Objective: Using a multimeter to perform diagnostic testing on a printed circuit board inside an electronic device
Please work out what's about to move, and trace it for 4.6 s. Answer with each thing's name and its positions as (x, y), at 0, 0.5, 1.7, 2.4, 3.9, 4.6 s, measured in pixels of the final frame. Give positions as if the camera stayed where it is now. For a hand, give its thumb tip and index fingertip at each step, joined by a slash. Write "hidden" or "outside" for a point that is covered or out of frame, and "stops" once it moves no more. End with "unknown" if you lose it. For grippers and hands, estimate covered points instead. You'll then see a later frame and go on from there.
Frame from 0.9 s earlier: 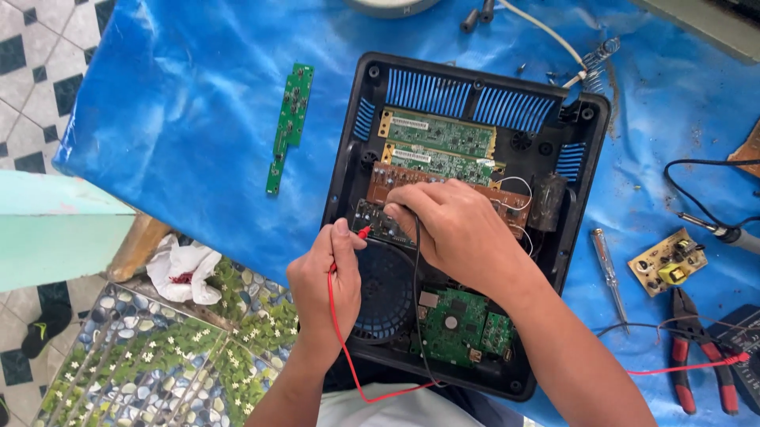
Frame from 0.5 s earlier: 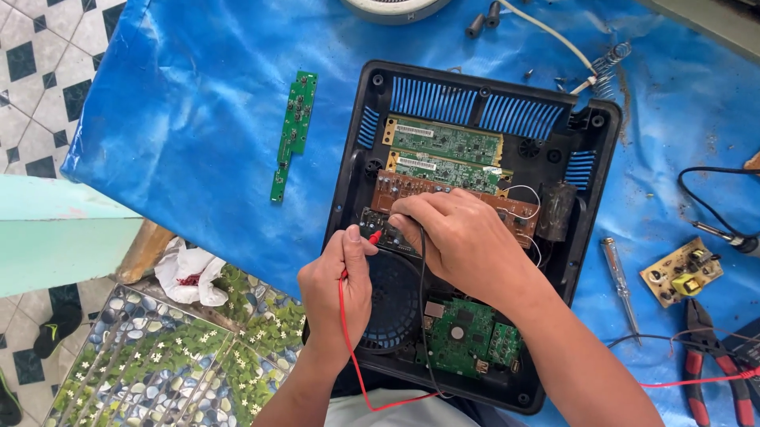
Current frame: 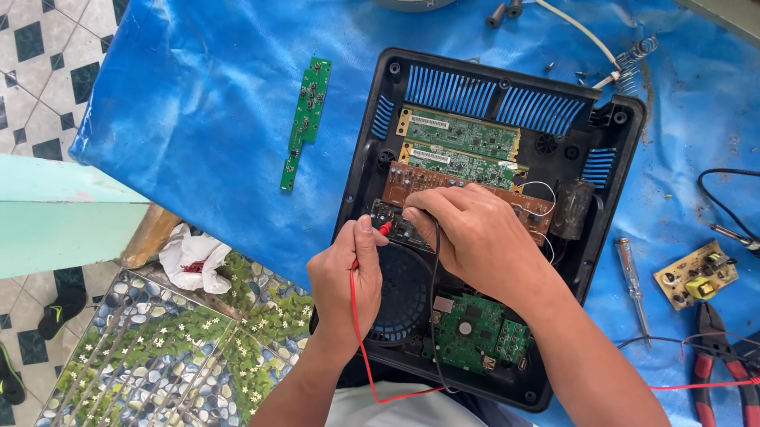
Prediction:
red multimeter probe: (376, 237) (378, 237) (378, 248) (382, 242) (368, 253) (369, 254)
black multimeter probe: (425, 215) (425, 215) (426, 220) (431, 216) (429, 223) (420, 233)
left hand: (367, 227)/(384, 242) (368, 228)/(384, 240) (367, 236)/(386, 251) (372, 228)/(389, 243) (355, 241)/(376, 260) (360, 241)/(376, 257)
right hand: (411, 217)/(411, 210) (412, 219)/(410, 211) (414, 223)/(414, 222) (416, 219)/(423, 218) (412, 228)/(412, 220) (406, 238)/(407, 230)

